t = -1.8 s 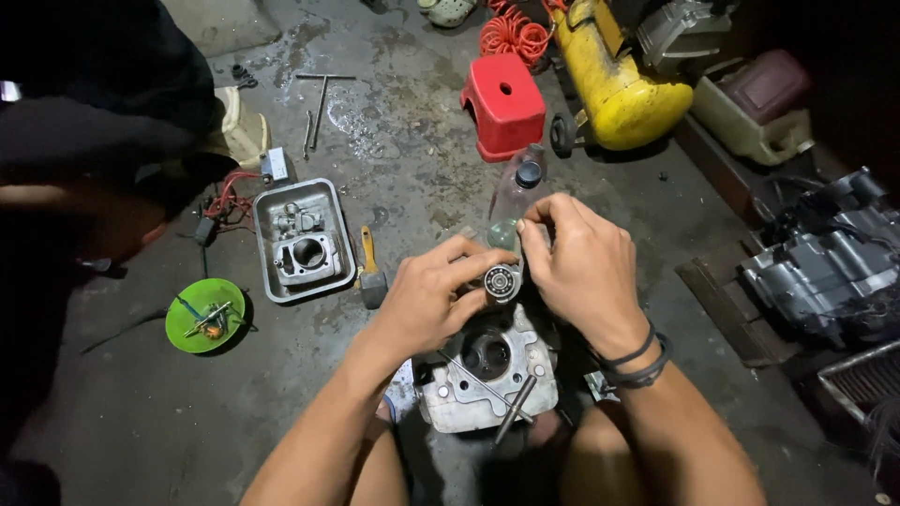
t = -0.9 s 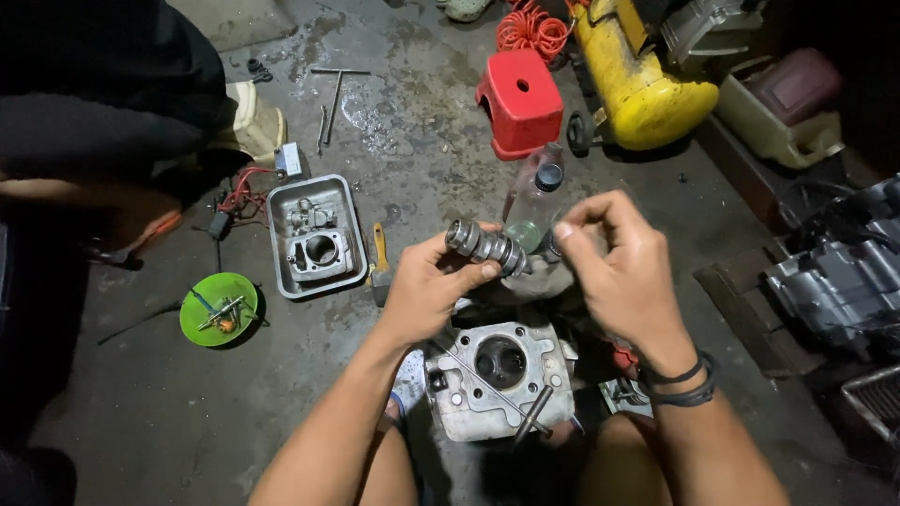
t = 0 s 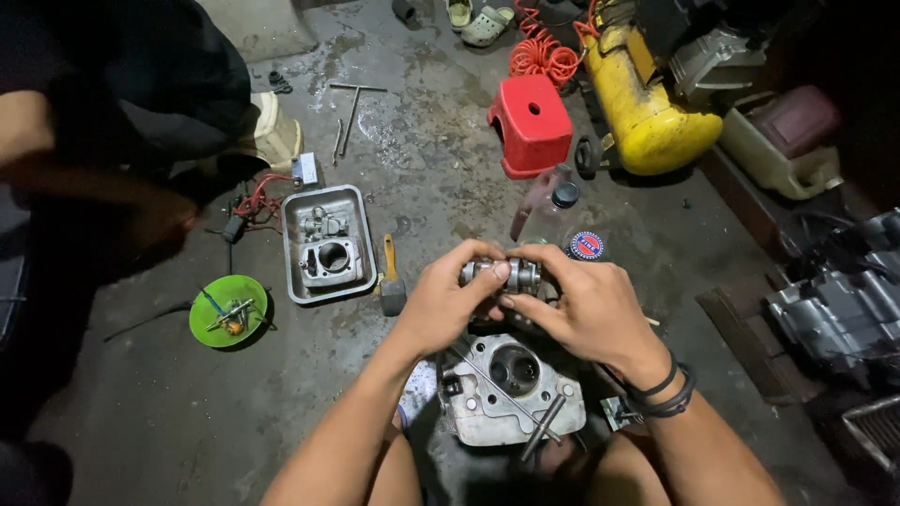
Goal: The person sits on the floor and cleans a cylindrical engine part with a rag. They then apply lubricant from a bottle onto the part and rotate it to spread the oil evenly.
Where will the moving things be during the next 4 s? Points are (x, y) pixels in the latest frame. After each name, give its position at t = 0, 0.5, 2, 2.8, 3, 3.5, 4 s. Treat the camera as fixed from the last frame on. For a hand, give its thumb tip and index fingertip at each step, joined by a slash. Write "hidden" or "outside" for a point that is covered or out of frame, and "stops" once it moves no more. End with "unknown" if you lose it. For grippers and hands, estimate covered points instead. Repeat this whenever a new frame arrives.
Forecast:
metal camshaft with bearings: (503, 275) (502, 276) (485, 254) (476, 250) (474, 244) (495, 258) (517, 265)
left hand: (502, 269)/(504, 265) (510, 280)/(508, 263) (494, 260)/(484, 243) (490, 254)/(482, 236) (482, 248)/(474, 231) (503, 270)/(498, 245) (512, 284)/(512, 256)
right hand: (516, 304)/(520, 254) (535, 281)/(538, 231) (507, 302)/(511, 215) (517, 285)/(508, 261) (528, 280)/(539, 291) (519, 285)/(522, 221) (541, 271)/(524, 242)

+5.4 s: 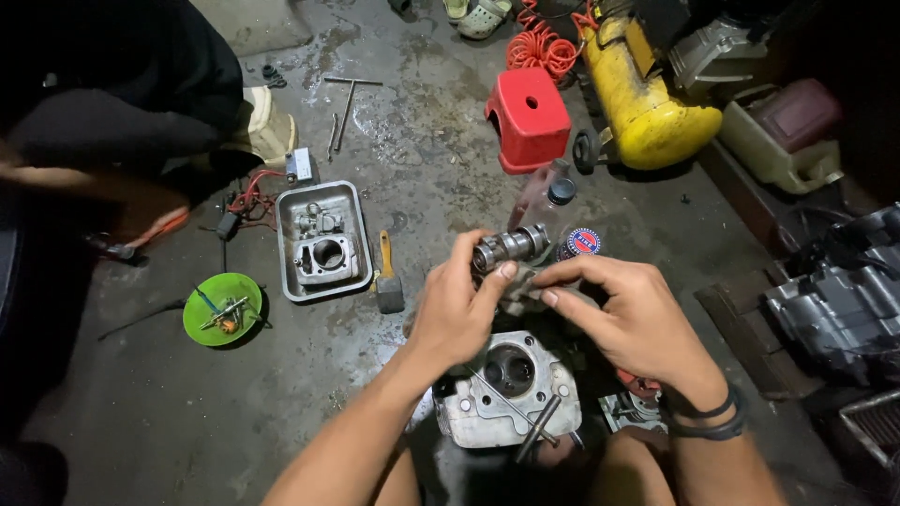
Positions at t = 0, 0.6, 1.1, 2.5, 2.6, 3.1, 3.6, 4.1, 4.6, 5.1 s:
metal camshaft with bearings: (510, 247) (525, 256) (540, 277) (509, 252) (508, 254) (487, 248) (480, 252) (493, 266) (513, 233) (521, 232)
left hand: (509, 271)/(497, 242) (527, 281)/(514, 244) (528, 296)/(540, 257) (496, 273)/(499, 235) (496, 273)/(500, 237) (483, 260)/(479, 239) (483, 259)/(478, 244) (487, 272)/(490, 257) (464, 252)/(476, 225) (484, 249)/(475, 208)
right hand: (557, 299)/(542, 286) (561, 275)/(558, 264) (571, 266)/(575, 260) (558, 251)/(545, 231) (551, 255)/(544, 235) (537, 295)/(564, 188) (536, 329)/(519, 240) (526, 282)/(519, 244) (556, 230)/(548, 218) (556, 225)/(550, 218)

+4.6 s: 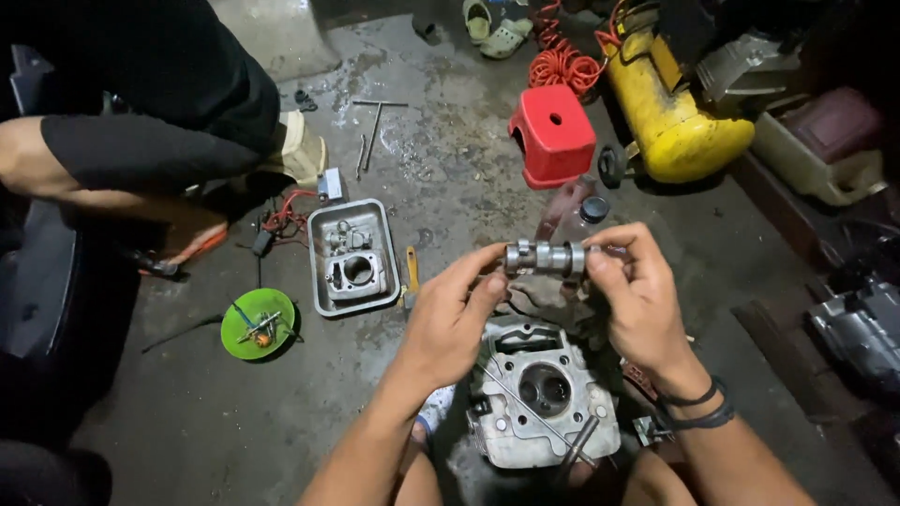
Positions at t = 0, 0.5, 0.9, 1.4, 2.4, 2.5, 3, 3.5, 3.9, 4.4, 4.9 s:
metal camshaft with bearings: (546, 259) (553, 257) (555, 253) (556, 275) (539, 272) (536, 273) (544, 276) (552, 292) (546, 306) (559, 299) (572, 280)
left hand: (499, 278)/(509, 251) (519, 276)/(507, 234) (531, 310)/(531, 277) (541, 302)/(536, 247) (510, 276)/(521, 266) (507, 274)/(522, 266) (514, 285)/(527, 273) (517, 295)/(537, 318) (516, 315)/(545, 312) (528, 313)/(547, 320) (548, 299)/(548, 286)
right hand: (589, 255)/(580, 243) (589, 250)/(582, 243) (600, 249)/(594, 243) (602, 260)/(587, 266) (573, 266)/(582, 261) (573, 268)/(583, 272) (597, 255)/(592, 269) (602, 277)/(610, 284) (604, 291)/(610, 301) (626, 281)/(622, 291) (634, 253)/(626, 271)

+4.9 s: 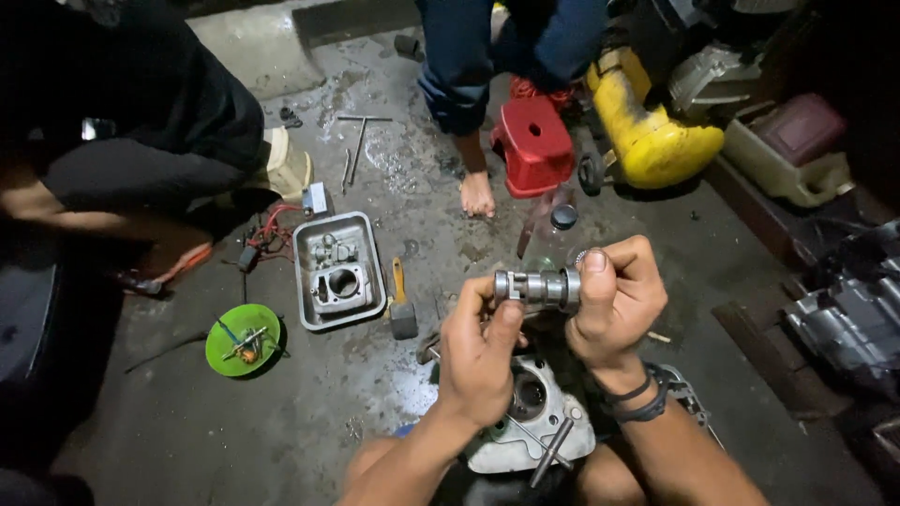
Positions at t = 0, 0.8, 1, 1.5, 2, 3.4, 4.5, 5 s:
metal camshaft with bearings: (540, 287) (559, 311) (560, 323) (547, 315) (550, 308) (552, 325) (555, 307) (557, 308)
left hand: (516, 306)/(518, 294) (572, 339)/(533, 294) (581, 353)/(524, 316) (568, 356)/(513, 302) (562, 340)/(519, 287) (558, 366)/(522, 302) (526, 309)/(548, 320) (520, 304)/(546, 334)
right hand: (597, 258)/(592, 275) (578, 248)/(584, 283) (559, 259)/(576, 294) (554, 252)/(569, 288) (568, 249)/(577, 282) (593, 280)/(579, 313) (585, 318)/(596, 301) (594, 304)/(612, 305)

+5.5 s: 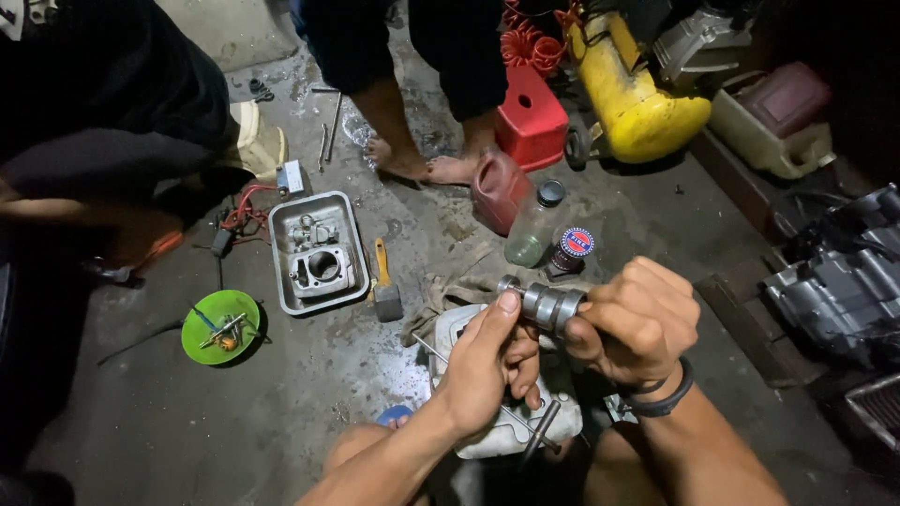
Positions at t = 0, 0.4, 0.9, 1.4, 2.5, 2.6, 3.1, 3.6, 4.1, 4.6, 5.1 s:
metal camshaft with bearings: (544, 304) (550, 329) (562, 326) (567, 322) (558, 348) (559, 333) (570, 343) (561, 347) (546, 291) (482, 281) (525, 298)
left hand: (506, 295)/(528, 329) (518, 334)/(549, 346) (532, 343)/(556, 322) (567, 354)/(532, 299) (550, 389)/(527, 328) (560, 371)/(528, 304) (585, 392)/(534, 331) (573, 401)/(524, 333) (529, 310)/(535, 279) (489, 292)/(478, 230) (523, 322)/(514, 240)
right hand: (571, 314)/(595, 308) (599, 338)/(620, 339) (620, 317)/(617, 334) (631, 282)/(638, 300) (624, 316)/(626, 325) (623, 296)/(626, 311) (602, 280)/(597, 307) (605, 287)/(603, 307) (585, 300)/(602, 296) (481, 314)/(502, 314) (519, 304)/(524, 280)

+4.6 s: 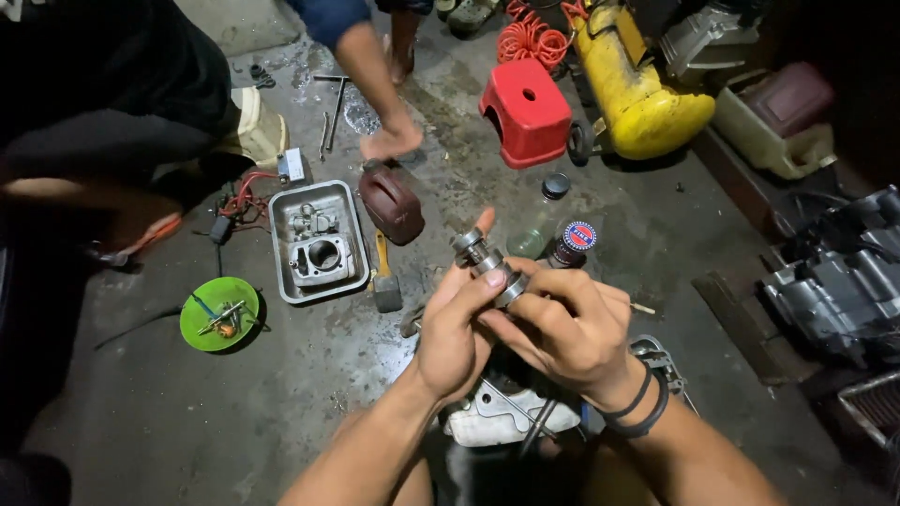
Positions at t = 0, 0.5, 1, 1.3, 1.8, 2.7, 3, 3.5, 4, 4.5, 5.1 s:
metal camshaft with bearings: (489, 266) (532, 285) (525, 296) (527, 297) (536, 310) (528, 305) (524, 290) (534, 295) (537, 296) (579, 249) (633, 218)
dirty grey-brown rag: (429, 302) (429, 302) (429, 302) (429, 302) (429, 302) (429, 302) (429, 302) (429, 302) (429, 302) (553, 288) (569, 272)
left hand: (497, 278)/(486, 215) (529, 309)/(523, 226) (519, 297)/(507, 289) (496, 292)/(497, 288) (510, 301)/(506, 293) (512, 320)/(499, 307) (495, 301)/(494, 287) (527, 297)/(511, 287) (551, 311)/(537, 262) (574, 325)/(568, 303) (543, 311)/(549, 249)
right hand: (488, 299)/(510, 300) (526, 292)/(531, 267) (529, 268)/(550, 283) (533, 315)/(531, 283) (540, 327)/(552, 297) (542, 321)/(529, 282) (529, 310)/(525, 275) (542, 262)/(542, 282) (549, 267)/(568, 294) (624, 218)/(597, 248) (682, 193)/(649, 224)

